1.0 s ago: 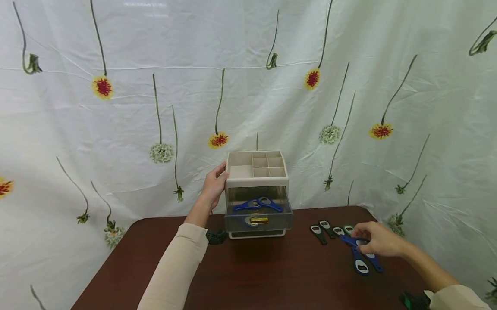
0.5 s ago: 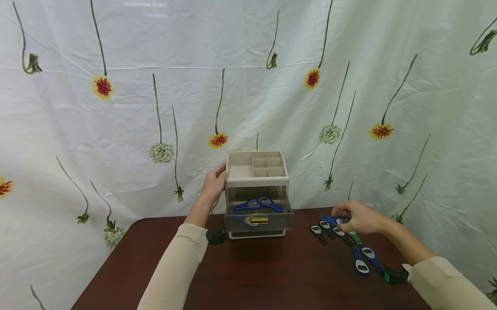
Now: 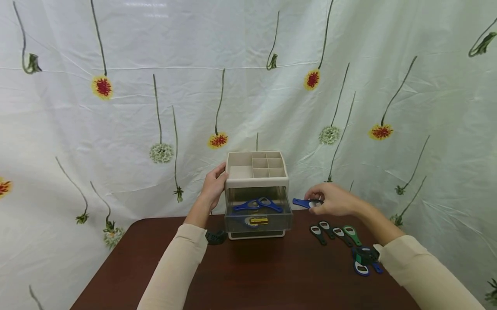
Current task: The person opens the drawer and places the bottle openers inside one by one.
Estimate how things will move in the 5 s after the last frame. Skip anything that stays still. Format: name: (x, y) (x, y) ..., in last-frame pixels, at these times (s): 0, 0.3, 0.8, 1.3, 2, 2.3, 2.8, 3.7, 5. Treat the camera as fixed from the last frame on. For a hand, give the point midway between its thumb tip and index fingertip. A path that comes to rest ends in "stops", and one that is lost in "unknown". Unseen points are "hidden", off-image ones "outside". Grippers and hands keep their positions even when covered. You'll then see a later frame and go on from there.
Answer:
blue bottle opener: (308, 203) (291, 198) (272, 198) (271, 219) (271, 219) (271, 219) (271, 219) hidden hidden
translucent top drawer with gold handle: (259, 216) (259, 216) (259, 216) (259, 216) (259, 216) (259, 216) (259, 216) (259, 209) (258, 202)
right hand: (297, 206) (281, 200) (262, 199) (265, 196) (256, 227) (246, 227) (245, 222) (245, 213) (244, 205)

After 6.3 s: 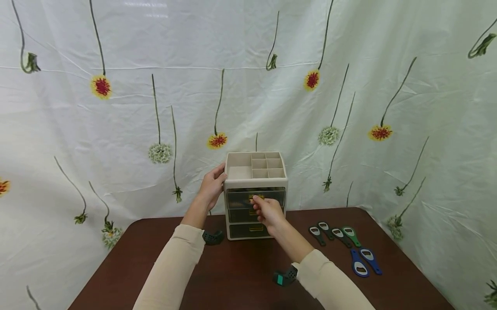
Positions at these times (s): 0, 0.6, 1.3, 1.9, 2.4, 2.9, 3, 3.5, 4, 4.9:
right hand: (242, 199) (242, 196) (243, 195) (245, 215) (243, 212) (243, 214) (243, 214) (243, 217) (244, 220) (244, 222)

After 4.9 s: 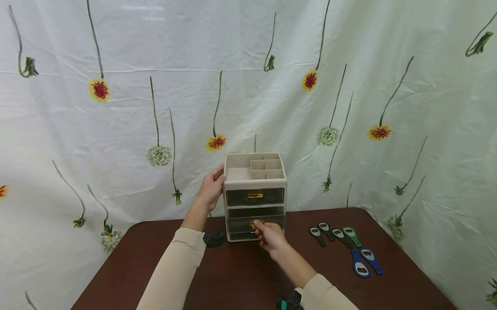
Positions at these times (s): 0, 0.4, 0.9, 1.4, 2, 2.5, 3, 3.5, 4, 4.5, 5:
translucent middle drawer with gold handle: (256, 221) (255, 224) (256, 224) (256, 225) (256, 227) (256, 230) (257, 232) (257, 234) stops
right hand: (243, 223) (243, 225) (244, 228) (243, 230) (243, 233) (243, 235) (244, 238) (244, 241) (245, 246) (246, 252) (266, 255)

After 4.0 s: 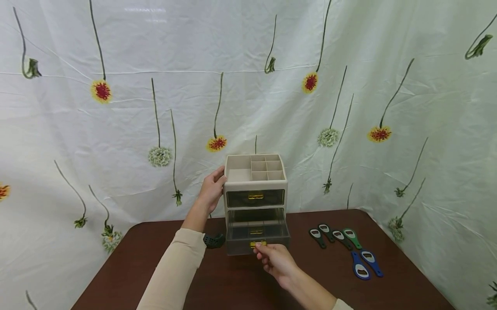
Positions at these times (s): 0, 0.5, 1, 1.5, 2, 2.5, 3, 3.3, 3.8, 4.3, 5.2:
blue bottle opener: (360, 267) (360, 267) (360, 267) (360, 267) (360, 267) (360, 267) (358, 264) (357, 263) (352, 256) (341, 244) (296, 223)
right hand: (245, 247) (246, 253) (266, 256) (296, 245) (318, 241) (332, 251) unknown

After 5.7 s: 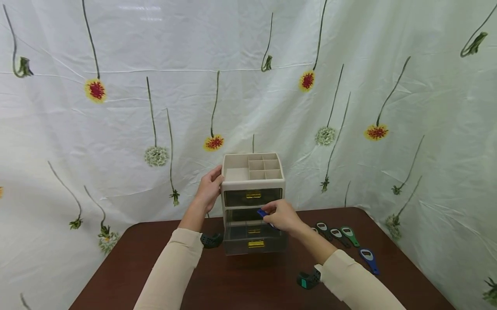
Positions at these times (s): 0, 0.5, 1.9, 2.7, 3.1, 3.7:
blue bottle opener: (268, 220) (246, 220) (236, 231) stops
right hand: (252, 214) (231, 217) (234, 213) (263, 209) (280, 211) (310, 220)

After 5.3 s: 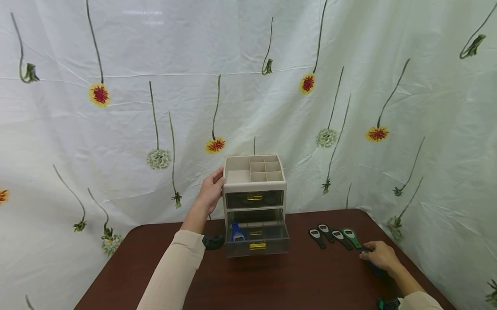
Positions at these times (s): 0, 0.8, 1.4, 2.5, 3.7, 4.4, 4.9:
blue bottle opener: hidden (358, 247) (333, 235) (285, 217) hidden (252, 229) (252, 229)

